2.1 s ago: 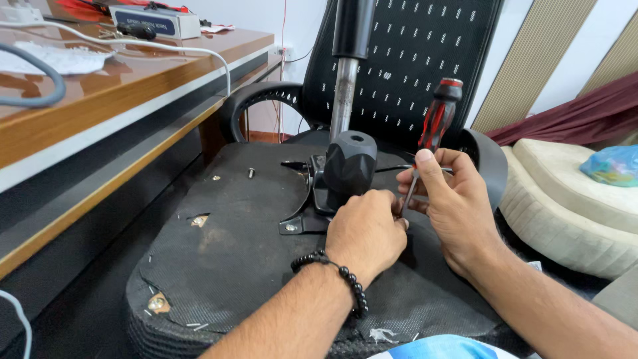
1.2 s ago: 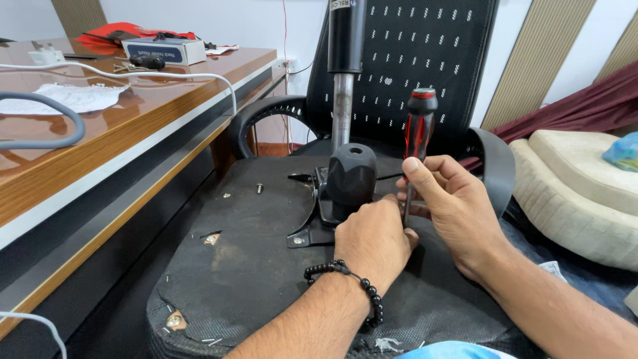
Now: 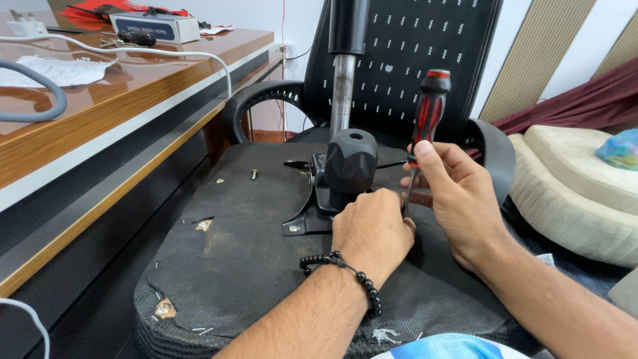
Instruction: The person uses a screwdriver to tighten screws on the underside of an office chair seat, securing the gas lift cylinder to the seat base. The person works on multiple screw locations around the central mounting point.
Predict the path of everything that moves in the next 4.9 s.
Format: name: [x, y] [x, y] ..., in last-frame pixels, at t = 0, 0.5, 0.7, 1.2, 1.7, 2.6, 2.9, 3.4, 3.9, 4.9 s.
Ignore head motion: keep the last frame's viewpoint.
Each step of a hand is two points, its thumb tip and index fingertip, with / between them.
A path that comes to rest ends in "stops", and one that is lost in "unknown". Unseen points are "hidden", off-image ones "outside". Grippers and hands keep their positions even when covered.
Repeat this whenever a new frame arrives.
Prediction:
red and black screwdriver: [425, 128] [428, 129] [434, 129] [426, 127] [443, 133] [431, 130] [432, 131] [457, 138] [427, 142] [442, 148]
left hand: [409, 223]/[397, 223] [401, 222]/[398, 222] [404, 222]/[401, 218] [411, 203]/[404, 208] [422, 205]/[403, 208] [423, 210]/[404, 211] [421, 213]/[405, 217] [423, 217]/[406, 220] [417, 210]/[403, 223] [422, 210]/[404, 229]
right hand: [424, 149]/[410, 155] [418, 153]/[423, 152] [433, 146]/[420, 154] [437, 144]/[403, 155] [464, 133]/[415, 156] [469, 50]/[437, 83] [438, 44]/[428, 91] [470, 46]/[477, 117] [432, 57]/[424, 100] [469, 79]/[446, 111]

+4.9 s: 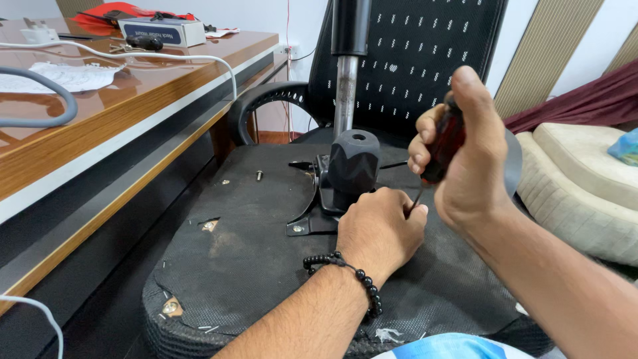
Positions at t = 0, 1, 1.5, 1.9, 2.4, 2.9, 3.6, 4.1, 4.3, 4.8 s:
red and black screwdriver: [444, 148] [428, 137] [420, 150] [428, 147] [435, 131] [436, 129] [444, 134] [429, 133] [424, 129] [438, 132]
left hand: [425, 210]/[408, 228] [421, 208]/[408, 212] [423, 208]/[407, 217] [423, 209]/[409, 215] [419, 198]/[417, 207] [422, 197]/[410, 203] [428, 202]/[408, 209] [414, 212]/[409, 215] [414, 213]/[408, 210] [413, 220]/[402, 219]
right hand: [469, 79]/[448, 111] [440, 66]/[436, 85] [422, 48]/[422, 82] [445, 54]/[436, 91] [453, 59]/[436, 90] [475, 46]/[436, 103] [506, 99]/[429, 141] [479, 101]/[417, 144] [451, 103]/[423, 126] [458, 108]/[427, 134]

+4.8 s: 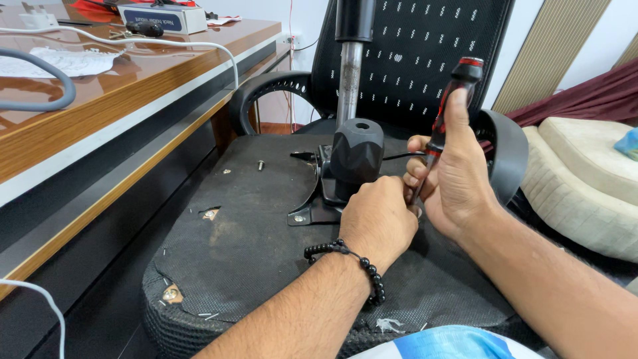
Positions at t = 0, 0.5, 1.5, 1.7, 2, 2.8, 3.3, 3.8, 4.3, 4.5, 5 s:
red and black screwdriver: [444, 122] [436, 118] [437, 119] [426, 115] [446, 123] [442, 121] [433, 118] [431, 119] [432, 117] [434, 114] [443, 118]
right hand: [465, 97]/[432, 123] [474, 103]/[415, 127] [454, 118]/[418, 120] [423, 121]/[429, 126] [463, 110]/[427, 120] [466, 115]/[428, 119] [450, 111]/[419, 119] [440, 115]/[434, 117] [438, 115]/[426, 124] [454, 107]/[420, 121] [466, 111]/[421, 131]

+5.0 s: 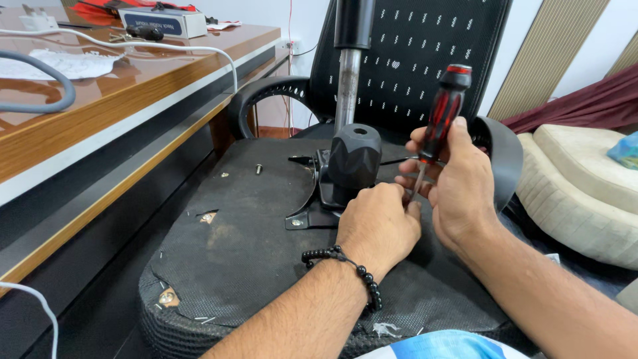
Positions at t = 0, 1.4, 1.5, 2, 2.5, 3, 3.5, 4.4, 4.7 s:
red and black screwdriver: [440, 125] [459, 137] [465, 136] [449, 124] [464, 133] [452, 127] [432, 128] [465, 134] [444, 125]
left hand: [419, 207]/[406, 212] [424, 210]/[417, 207] [426, 210]/[416, 211] [425, 209]/[409, 210] [409, 219]/[405, 212] [411, 221]/[407, 209] [417, 216]/[407, 216] [425, 208]/[413, 212] [423, 203]/[406, 213]
right hand: [463, 118]/[419, 137] [416, 144]/[415, 161] [422, 148]/[420, 157] [437, 141]/[426, 149] [469, 145]/[438, 145] [435, 151]/[436, 134] [412, 159]/[414, 143] [431, 153]/[422, 151] [429, 153]/[419, 153]

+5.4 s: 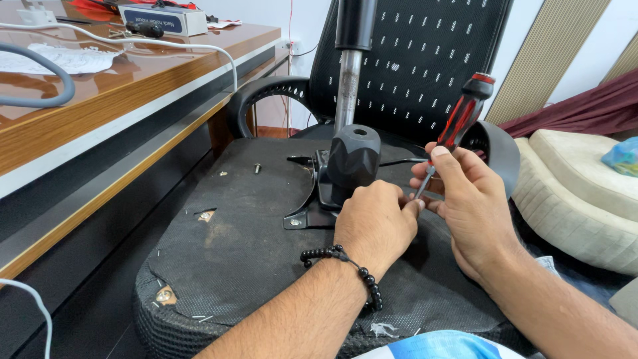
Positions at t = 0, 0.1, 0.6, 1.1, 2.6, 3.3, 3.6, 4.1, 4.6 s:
red and black screwdriver: [454, 131] [454, 131] [438, 127] [441, 128] [438, 127] [436, 127] [437, 128] [430, 125] [444, 128]
right hand: [443, 151]/[427, 151] [443, 152]/[426, 152] [433, 154]/[426, 153] [438, 153]/[419, 155] [431, 153]/[420, 154] [431, 151]/[424, 152] [449, 144]/[424, 157] [433, 146]/[406, 151] [444, 144]/[417, 146]

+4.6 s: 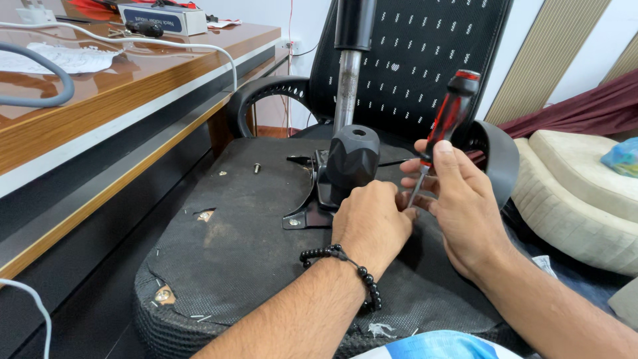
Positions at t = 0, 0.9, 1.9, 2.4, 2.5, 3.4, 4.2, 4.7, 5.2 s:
red and black screwdriver: [443, 129] [466, 134] [444, 128] [436, 126] [437, 127] [441, 126] stops
right hand: [443, 145]/[417, 147] [424, 153]/[420, 161] [426, 151]/[434, 151] [425, 152]/[424, 149] [425, 153]/[429, 154] [434, 150]/[420, 150] [445, 149]/[429, 154] [435, 151]/[413, 151] [429, 153]/[424, 150]

